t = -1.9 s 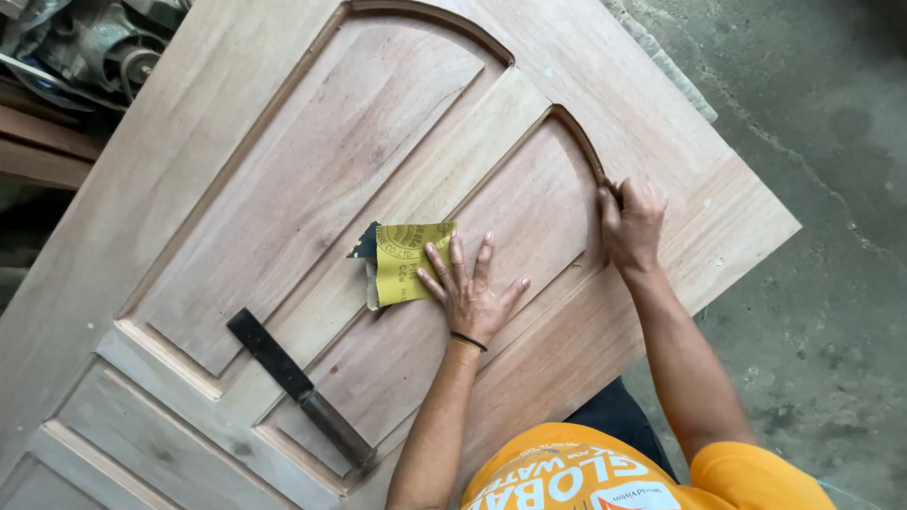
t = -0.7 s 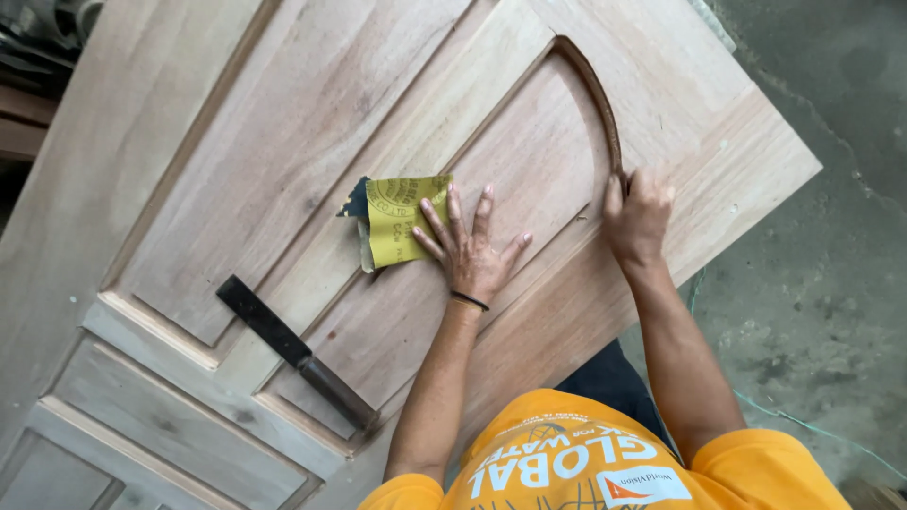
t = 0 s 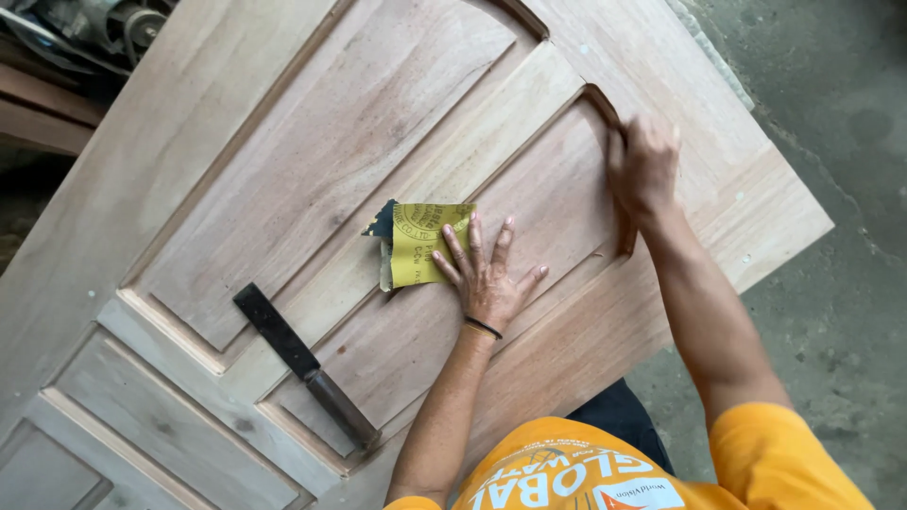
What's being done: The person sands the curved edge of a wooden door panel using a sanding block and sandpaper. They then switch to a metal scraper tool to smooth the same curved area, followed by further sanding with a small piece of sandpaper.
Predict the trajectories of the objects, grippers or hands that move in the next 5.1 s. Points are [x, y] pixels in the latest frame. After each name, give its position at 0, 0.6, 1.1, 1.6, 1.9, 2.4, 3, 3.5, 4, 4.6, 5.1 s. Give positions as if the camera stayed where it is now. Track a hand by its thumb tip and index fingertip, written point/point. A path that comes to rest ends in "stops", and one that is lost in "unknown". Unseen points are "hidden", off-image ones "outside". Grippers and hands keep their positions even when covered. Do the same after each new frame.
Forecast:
small dark red sanding block: [621, 130] [617, 116] [627, 141] [608, 97] [638, 186] [636, 231] [636, 164] [635, 172] [648, 213] [609, 234] [635, 235]
left hand: [544, 271]/[511, 220] [545, 273]/[510, 223] [544, 271]/[510, 220] [547, 273]/[512, 220] [542, 268]/[507, 218] [545, 267]/[513, 216] [549, 269]/[514, 217] [545, 266]/[511, 217] [550, 255]/[529, 220] [614, 234]/[608, 231] [642, 241]/[626, 246]
right hand: [613, 133]/[626, 140] [609, 117]/[620, 125] [615, 141]/[630, 151] [604, 97]/[621, 108] [627, 189]/[644, 197] [625, 231]/[639, 243] [628, 163]/[641, 175] [628, 170]/[642, 182] [631, 210]/[647, 221] [727, 251]/[728, 235] [725, 259]/[727, 238]

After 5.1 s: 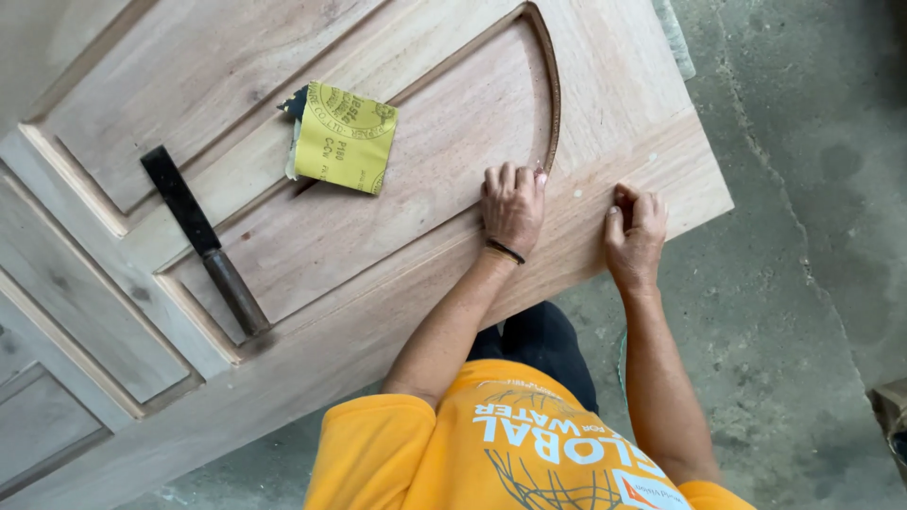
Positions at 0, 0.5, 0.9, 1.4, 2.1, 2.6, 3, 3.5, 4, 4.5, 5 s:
left hand: [544, 178]/[529, 181] [547, 157]/[537, 147] [547, 152]/[536, 135] [552, 94]/[540, 76] [545, 44]/[536, 51] [552, 117]/[537, 105] [546, 174]/[534, 165] [554, 131]/[546, 126] [549, 45]/[542, 51] [536, 21]/[531, 30] [531, 192]/[529, 183]
right hand: [616, 211]/[619, 189] [657, 171]/[714, 155] [656, 169]/[714, 154] [659, 167]/[715, 153] [657, 167]/[716, 151] [657, 167]/[715, 153] [659, 166]/[715, 152] [662, 166]/[719, 152] [663, 164]/[719, 150] [661, 169]/[716, 155] [660, 171]/[717, 157]

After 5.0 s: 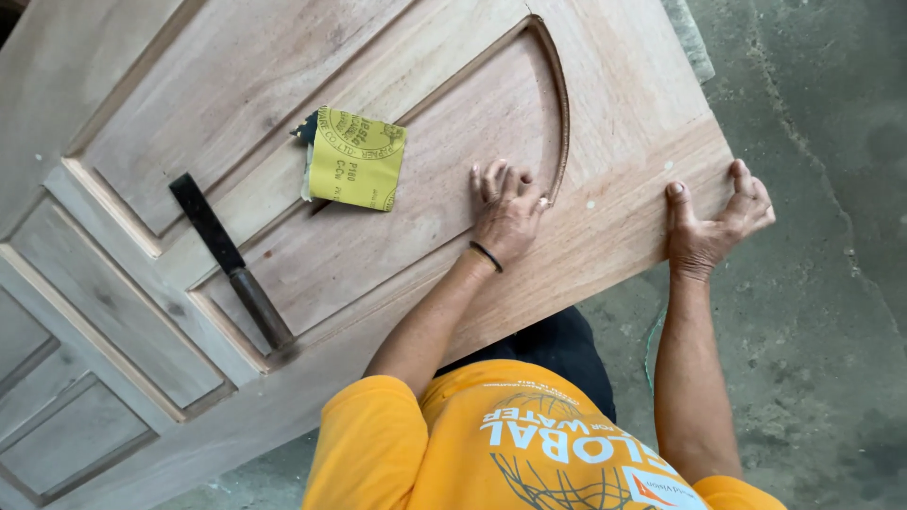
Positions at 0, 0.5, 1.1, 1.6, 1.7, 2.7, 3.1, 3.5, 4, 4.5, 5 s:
left hand: [543, 205]/[541, 196] [554, 193]/[546, 183] [550, 198]/[541, 192] [555, 177]/[549, 168] [555, 183]/[547, 170] [552, 184]/[544, 173] [556, 165]/[554, 161] [540, 56]/[538, 59] [562, 143]/[555, 141] [510, 57]/[501, 53] [549, 219]/[542, 201]
right hand: [676, 181]/[737, 166] [676, 184]/[736, 168] [677, 183]/[739, 165] [681, 183]/[739, 166] [684, 181]/[740, 167] [681, 184]/[736, 168] [682, 184]/[737, 168] [684, 184]/[738, 168] [683, 179]/[741, 165] [680, 184]/[737, 166] [548, 210]/[551, 207]

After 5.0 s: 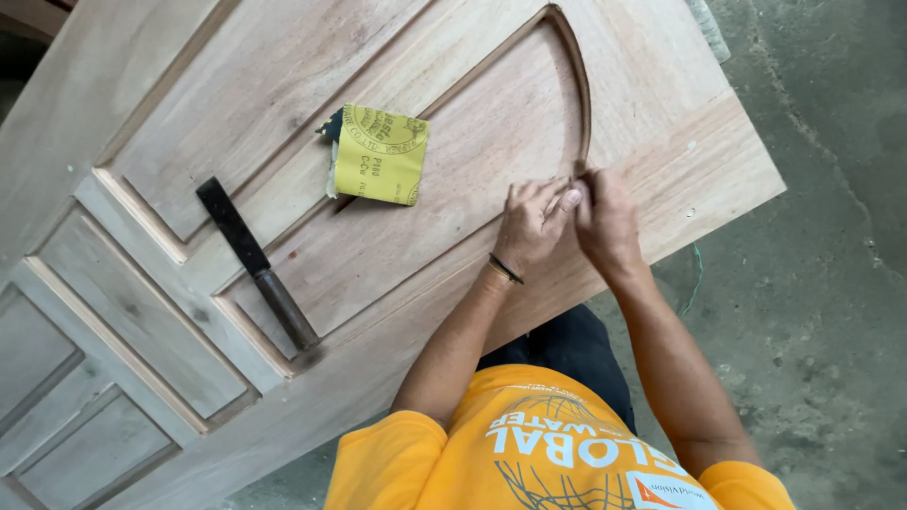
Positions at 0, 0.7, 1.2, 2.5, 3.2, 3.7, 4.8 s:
wide metal chisel scraper with brown handle: [258, 266] [258, 266] [258, 266] [372, 257] [601, 288] [611, 292] [542, 304]
small dark red sanding block: [578, 180] hidden hidden [441, 176] stops
left hand: [581, 196]/[571, 181] [528, 200]/[523, 162] [525, 209]/[524, 166] [361, 299]/[329, 277] [557, 155]/[550, 98] [583, 129]/[587, 101] [552, 201]/[543, 189]
right hand: [578, 188]/[581, 185] [569, 56]/[580, 59] [563, 30]/[578, 34] [350, 253]/[353, 261] [591, 263]/[599, 245] [613, 270]/[582, 229] [551, 263]/[546, 244]

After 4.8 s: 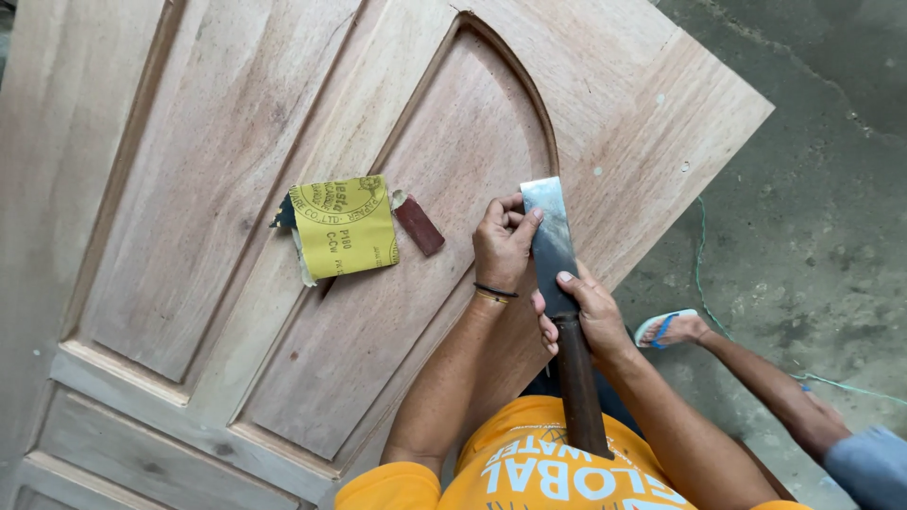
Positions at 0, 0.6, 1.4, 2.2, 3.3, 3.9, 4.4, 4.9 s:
wide metal chisel scraper with brown handle: [563, 309] [561, 311] [559, 295] [551, 297] [546, 279] [542, 277] [547, 260] [553, 251]
left hand: [535, 211]/[521, 201] [550, 216]/[533, 187] [583, 213]/[549, 174] [574, 212]/[547, 177] [569, 191]/[542, 156] [564, 184]/[539, 153] [565, 169]/[539, 137] [565, 161]/[536, 129]
right hand: [560, 278]/[547, 259] [560, 276]/[552, 252] [554, 269]/[555, 235] [544, 272]/[543, 244] [538, 248]/[538, 222] [534, 248]/[532, 218] [537, 231]/[533, 203] [542, 223]/[537, 196]

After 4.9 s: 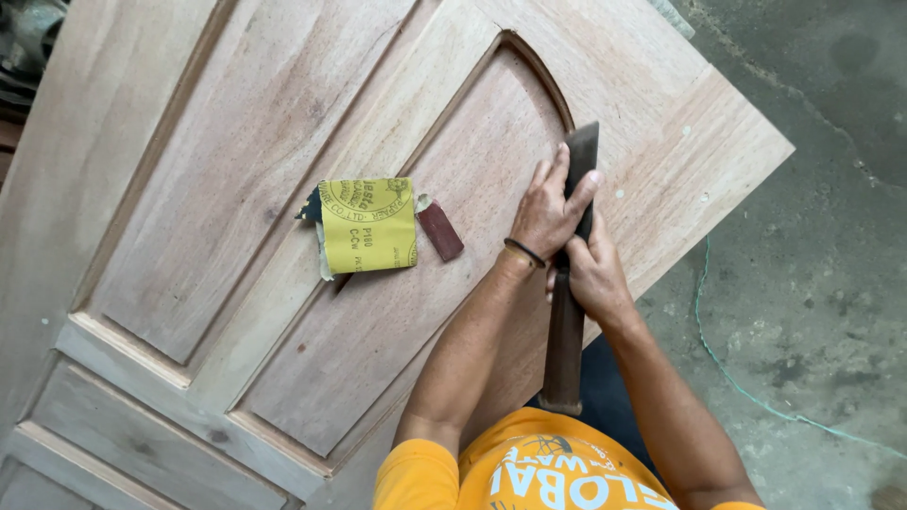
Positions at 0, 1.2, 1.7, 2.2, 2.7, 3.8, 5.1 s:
wide metal chisel scraper with brown handle: [571, 266] [565, 256] [566, 239] [574, 224] [572, 203] [579, 164] [583, 283]
left hand: [594, 179]/[566, 146] [589, 169]/[564, 137] [583, 148]/[557, 120] [584, 131]/[551, 106] [573, 107]/[539, 86] [558, 76]/[522, 57] [562, 183]/[554, 188]
right hand: [567, 237]/[564, 210] [564, 232]/[562, 197] [561, 213]/[554, 188] [565, 201]/[558, 179] [560, 178]/[553, 160] [560, 146]/[548, 117] [579, 248]/[570, 228]

